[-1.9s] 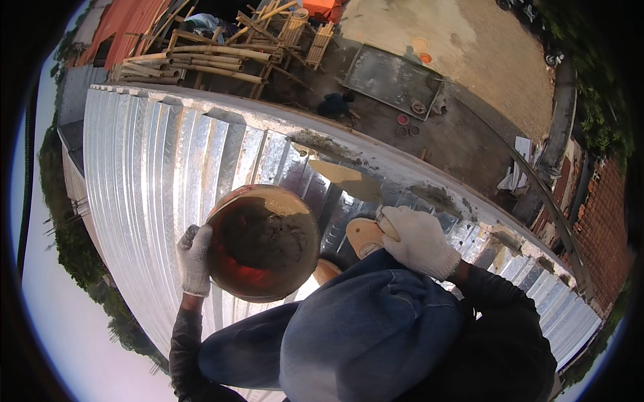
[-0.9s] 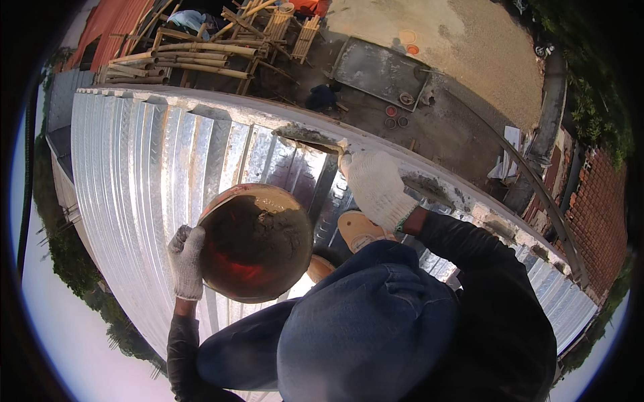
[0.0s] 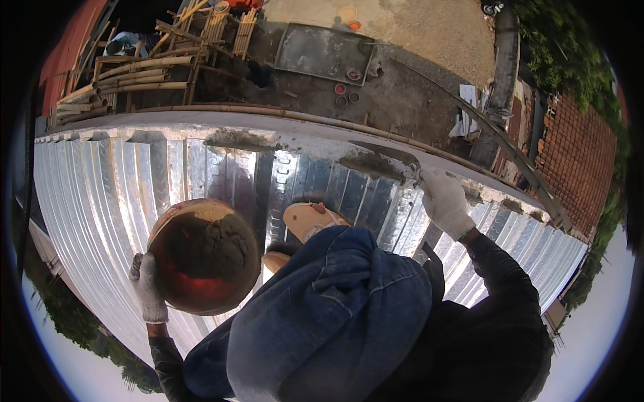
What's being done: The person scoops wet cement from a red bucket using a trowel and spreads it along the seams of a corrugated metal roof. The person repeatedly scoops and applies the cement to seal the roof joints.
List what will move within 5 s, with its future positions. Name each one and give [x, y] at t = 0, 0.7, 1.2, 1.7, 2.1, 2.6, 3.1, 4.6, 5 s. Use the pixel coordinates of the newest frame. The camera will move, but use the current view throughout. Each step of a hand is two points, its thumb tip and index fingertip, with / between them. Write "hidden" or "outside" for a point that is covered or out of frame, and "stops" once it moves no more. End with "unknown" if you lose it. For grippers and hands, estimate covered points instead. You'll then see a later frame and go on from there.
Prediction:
red bucket of cement: [203, 257] [204, 256] [205, 256] [206, 255] [206, 255] [204, 245] [203, 226] [116, 204] [113, 205]
pointed metal trowel: [390, 155] [391, 173] [379, 169] [398, 191] [304, 170] [241, 162] [328, 101] [142, 179] [130, 204]
left hand: [147, 255]/[153, 258] [148, 253]/[153, 258] [149, 253]/[154, 262] [150, 249]/[154, 260] [156, 252]/[165, 262] [155, 247]/[166, 256] [175, 238]/[173, 249] [98, 205]/[100, 208] [95, 202]/[100, 204]
right hand: [429, 191]/[426, 178] [441, 212]/[438, 206] [431, 198]/[427, 192] [434, 226]/[431, 217] [353, 218]/[347, 199] [311, 198]/[296, 178] [356, 166]/[355, 144] [165, 207]/[173, 197] [154, 215]/[148, 206]

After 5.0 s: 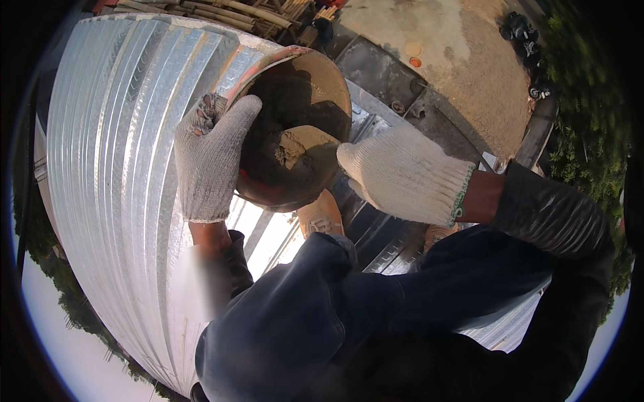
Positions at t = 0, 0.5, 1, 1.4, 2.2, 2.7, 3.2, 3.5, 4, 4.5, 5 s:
red bucket of cement: [288, 129] [277, 135] [272, 141] [278, 140] [272, 136] [279, 143] [290, 140] stops
pointed metal trowel: [310, 145] [314, 100] [310, 158] [301, 169] [301, 162] [313, 155] [316, 154] [312, 154] stops
left hand: [253, 102]/[245, 112] [232, 122]/[226, 135] [210, 142]/[209, 152] [214, 139]/[215, 148] [208, 134]/[211, 144] [220, 145]/[221, 162] [229, 143]/[227, 163] [227, 143]/[227, 159] [229, 143]/[228, 160] [229, 144]/[228, 162] [228, 147]/[224, 166]
right hand: [366, 180]/[358, 164] [371, 141]/[368, 127] [352, 201]/[358, 193] [336, 214]/[339, 191] [363, 202]/[352, 181] [372, 190]/[360, 177] [365, 190]/[360, 180] [362, 188]/[360, 181] [362, 183]/[358, 177] [346, 184]/[345, 179] [348, 183]/[347, 177]

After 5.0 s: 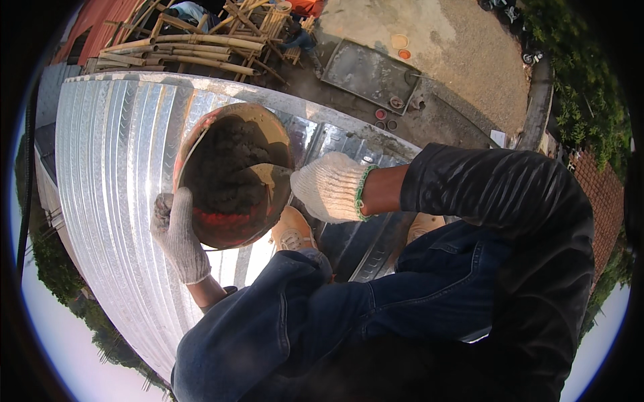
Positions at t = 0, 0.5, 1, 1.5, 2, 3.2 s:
red bucket of cement: [234, 176] [235, 176] [233, 177] [233, 177] [227, 179] [220, 179]
pointed metal trowel: [268, 175] [267, 175] [265, 174] [265, 174] [259, 179] [236, 175]
left hand: [182, 190]/[184, 205] [179, 192]/[184, 206] [179, 192]/[184, 206] [180, 195]/[182, 210] [183, 190]/[186, 204] [171, 203]/[177, 211]
right hand: [310, 197]/[313, 191] [311, 199]/[314, 196] [311, 199]/[313, 195] [307, 199]/[310, 193] [318, 201]/[317, 193] [290, 164]/[275, 152]

